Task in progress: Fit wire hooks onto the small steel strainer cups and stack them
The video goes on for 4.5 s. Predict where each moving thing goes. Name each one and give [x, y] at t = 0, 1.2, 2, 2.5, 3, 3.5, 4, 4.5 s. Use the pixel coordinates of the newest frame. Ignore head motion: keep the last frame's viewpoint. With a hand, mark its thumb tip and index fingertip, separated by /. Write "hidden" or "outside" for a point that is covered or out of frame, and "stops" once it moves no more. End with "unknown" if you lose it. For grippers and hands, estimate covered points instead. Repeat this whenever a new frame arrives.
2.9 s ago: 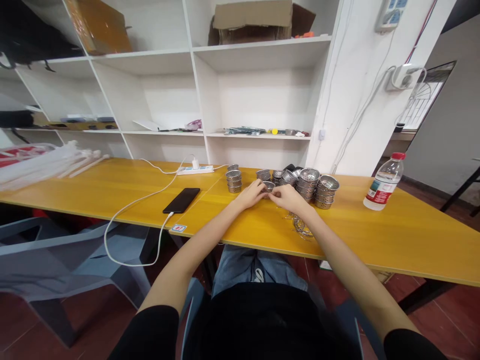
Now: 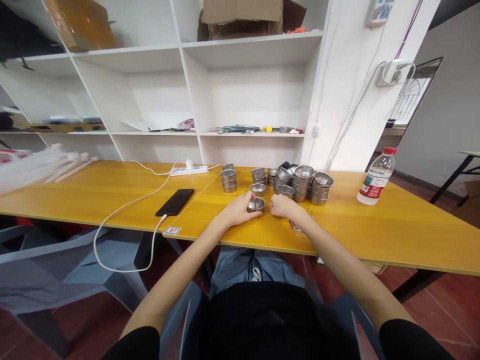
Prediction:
thin wire hook: hidden [267, 205] [269, 206] [269, 204] [264, 197] [255, 195] [254, 192] hidden
left hand: [261, 214]/[255, 203] [257, 210]/[250, 199] [257, 210]/[251, 200] [257, 210]/[251, 199] [255, 209]/[256, 192] [253, 206]/[257, 186] [252, 208]/[258, 185] [254, 211]/[259, 186]
right hand: [274, 212]/[272, 210] [274, 213]/[265, 211] [272, 215]/[271, 214] [270, 213]/[272, 210] [266, 202]/[265, 201] [251, 194]/[258, 201] [255, 189]/[262, 197] [253, 192]/[261, 201]

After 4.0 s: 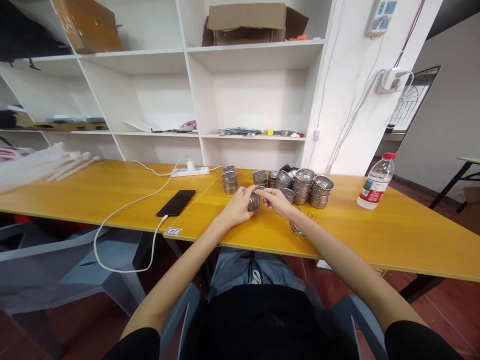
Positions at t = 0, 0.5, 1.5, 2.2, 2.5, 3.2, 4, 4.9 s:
left hand: [252, 210]/[259, 188] [254, 214]/[260, 188] [256, 215]/[261, 193] [258, 215]/[259, 196] [258, 215]/[261, 196] [258, 215]/[261, 198] [259, 215]/[259, 199] [258, 216]/[261, 202]
right hand: [256, 191]/[263, 199] [254, 194]/[262, 203] [254, 195]/[262, 202] [255, 199]/[261, 204] [255, 199]/[260, 204] [255, 198]/[265, 207] [256, 210]/[255, 209] [255, 212]/[255, 212]

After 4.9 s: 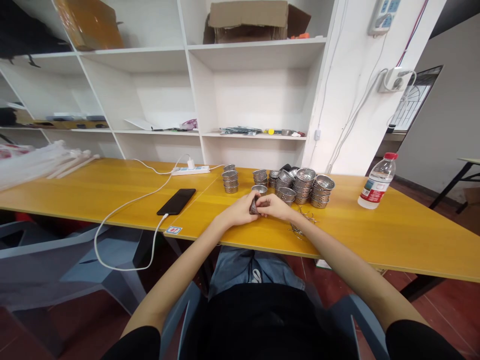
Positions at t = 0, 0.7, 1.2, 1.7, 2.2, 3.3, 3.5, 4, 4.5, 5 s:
small steel strainer cup: [254, 206] [254, 206] [254, 206] [254, 207] [255, 207] [232, 193] [234, 193] [229, 195] stops
left hand: [258, 215]/[262, 202] [256, 216]/[262, 197] [256, 216]/[263, 196] [257, 216]/[263, 195] [259, 215]/[262, 195] [234, 198]/[228, 188] [239, 198]/[235, 189] [274, 220]/[275, 216] [277, 221]/[277, 220] [276, 221]/[278, 221]
right hand: [256, 211]/[256, 212] [260, 210]/[257, 211] [260, 209]/[257, 210] [260, 209]/[257, 210] [261, 209]/[259, 212] [260, 198]/[259, 200] [265, 188]/[269, 197] [281, 197]/[285, 203] [285, 203]/[284, 198] [285, 203]/[287, 204]

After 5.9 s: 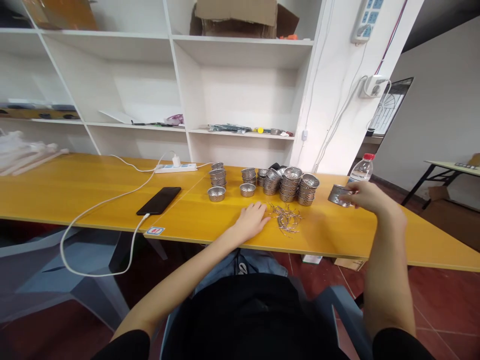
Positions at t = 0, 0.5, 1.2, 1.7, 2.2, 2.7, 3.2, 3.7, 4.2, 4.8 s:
small steel strainer cup: [216, 193] [216, 193] [216, 193] [216, 193] [216, 193] [220, 191] [233, 195] [240, 199] stops
short stack of steel strainer cups: [340, 196] [322, 199] stops
left hand: [269, 218]/[265, 215] [270, 214]/[267, 213] [262, 213]/[265, 212] [244, 203]/[248, 204] [240, 192]/[238, 193] [228, 196]/[215, 185] [235, 202]/[233, 186] [240, 207]/[246, 189] stops
right hand: [333, 198]/[343, 200] [321, 206]/[323, 204] [311, 180]/[312, 184] [244, 188]/[243, 192] [245, 196]/[248, 199] [242, 198]/[248, 202] [245, 191]/[251, 199] [248, 188]/[253, 196] [249, 188]/[252, 197] [253, 197]/[255, 203]

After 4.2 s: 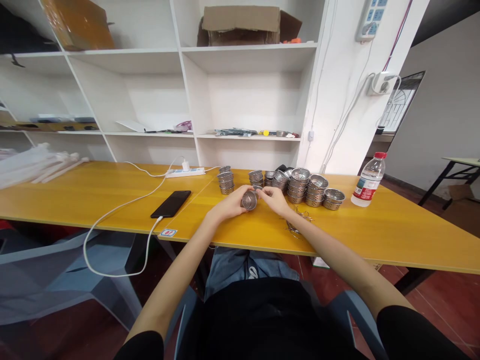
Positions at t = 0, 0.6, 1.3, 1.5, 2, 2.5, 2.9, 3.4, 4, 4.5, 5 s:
small steel strainer cup: [249, 200] [249, 200] [232, 196] [228, 195] [222, 194] stops
small steel strainer cup: [257, 188] [257, 188] [257, 188] [257, 188] [255, 194] [244, 199] stops
left hand: [248, 210]/[254, 190] [248, 210]/[253, 190] [235, 201]/[230, 193] [230, 199]/[226, 190] [241, 194]/[242, 187] [248, 209]/[250, 189] [243, 206]/[251, 188] [246, 207]/[251, 187] [251, 209]/[253, 186] stops
right hand: [257, 190]/[260, 199] [261, 200]/[263, 205] [258, 202]/[257, 206] [260, 198]/[256, 200] [263, 200]/[254, 199] [257, 209]/[250, 213] [256, 200]/[256, 195] [257, 187]/[256, 190] [258, 184]/[256, 194] [255, 187]/[258, 198] [253, 190]/[257, 200]

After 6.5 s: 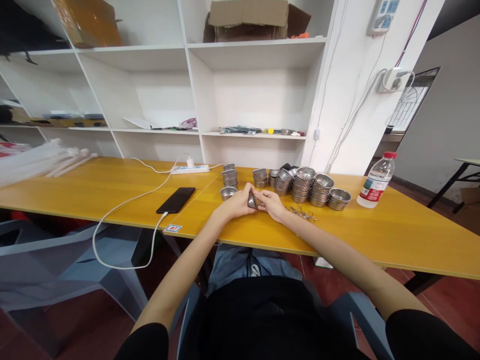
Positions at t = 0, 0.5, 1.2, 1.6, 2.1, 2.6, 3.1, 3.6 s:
right hand: [254, 192]/[259, 198] [254, 192]/[261, 199] [255, 192]/[262, 199] [254, 192]/[262, 200] [254, 194]/[261, 201] [255, 192]/[260, 200] [254, 194]/[255, 199] [252, 206]/[252, 205]

